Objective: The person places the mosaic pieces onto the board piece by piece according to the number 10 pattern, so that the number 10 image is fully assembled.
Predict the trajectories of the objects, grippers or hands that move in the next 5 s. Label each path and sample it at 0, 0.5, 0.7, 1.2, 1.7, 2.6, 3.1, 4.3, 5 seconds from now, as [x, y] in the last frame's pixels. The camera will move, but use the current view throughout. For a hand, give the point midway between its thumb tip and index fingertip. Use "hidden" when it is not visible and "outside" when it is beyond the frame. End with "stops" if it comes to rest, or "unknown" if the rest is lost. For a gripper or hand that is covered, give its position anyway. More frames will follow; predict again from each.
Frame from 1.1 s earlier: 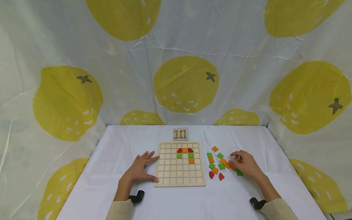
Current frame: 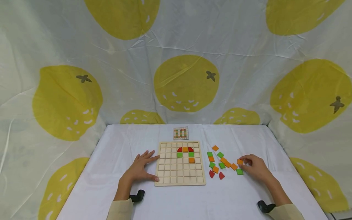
orange square tile: [240, 162] [233, 158] [225, 155] [205, 156] [188, 157] [180, 160] stops
right hand: [237, 164] [229, 159] [222, 156] [201, 157] [184, 159] [176, 161] [176, 162] [218, 160] [235, 172]

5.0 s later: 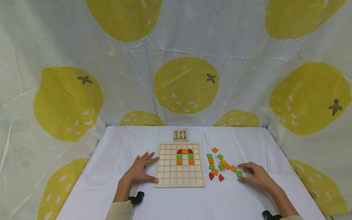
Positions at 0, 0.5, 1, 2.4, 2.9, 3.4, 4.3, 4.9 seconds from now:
green square tile: [239, 174] [239, 173] [235, 167] [197, 165] [193, 167] stops
right hand: [234, 174] [236, 175] [232, 169] [193, 167] [189, 168] [188, 169] [204, 162] [216, 158]

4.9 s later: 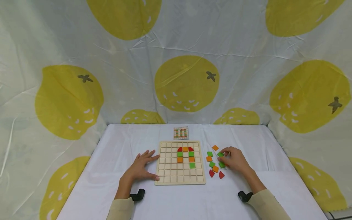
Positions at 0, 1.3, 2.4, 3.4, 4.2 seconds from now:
green square tile: [221, 154] [218, 153] [190, 160] [181, 165] [180, 166]
right hand: [216, 156] [215, 155] [187, 162] [178, 167] [181, 165]

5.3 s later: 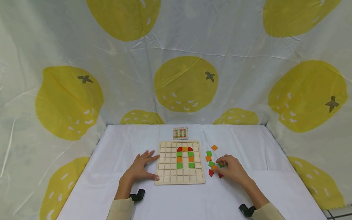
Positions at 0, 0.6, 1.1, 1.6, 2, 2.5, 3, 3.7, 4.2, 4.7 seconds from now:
red quarter-circle tile: [221, 175] [220, 173] [220, 172] [220, 171] [220, 170] [215, 164] [202, 165] [193, 170] stops
right hand: [211, 167] [217, 175] [217, 175] [217, 173] [216, 172] [211, 167] [197, 167] [189, 173] [188, 173] [195, 165]

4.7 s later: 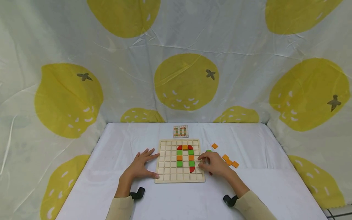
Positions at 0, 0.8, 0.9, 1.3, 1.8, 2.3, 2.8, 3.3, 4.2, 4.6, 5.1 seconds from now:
orange square tile: [235, 164] [235, 164] [235, 164] [235, 164] [235, 164] [232, 162] [221, 160] [204, 162] [187, 168] stops
right hand: [195, 164] [226, 163] [228, 163] [233, 165] [234, 166] [231, 165] [219, 162] [202, 165] [184, 170] stops

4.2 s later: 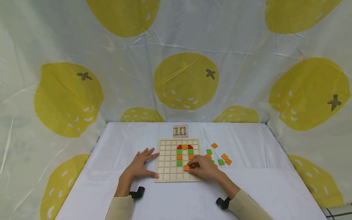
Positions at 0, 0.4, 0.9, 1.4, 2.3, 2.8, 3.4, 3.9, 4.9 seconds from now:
red quarter-circle tile: [211, 171] [211, 171] [211, 171] [211, 171] [213, 170] [214, 171] [214, 170] [212, 166] [192, 165]
right hand: [184, 169] [183, 171] [184, 170] [196, 164] [210, 173] [212, 174] [212, 173] [209, 169] [188, 167]

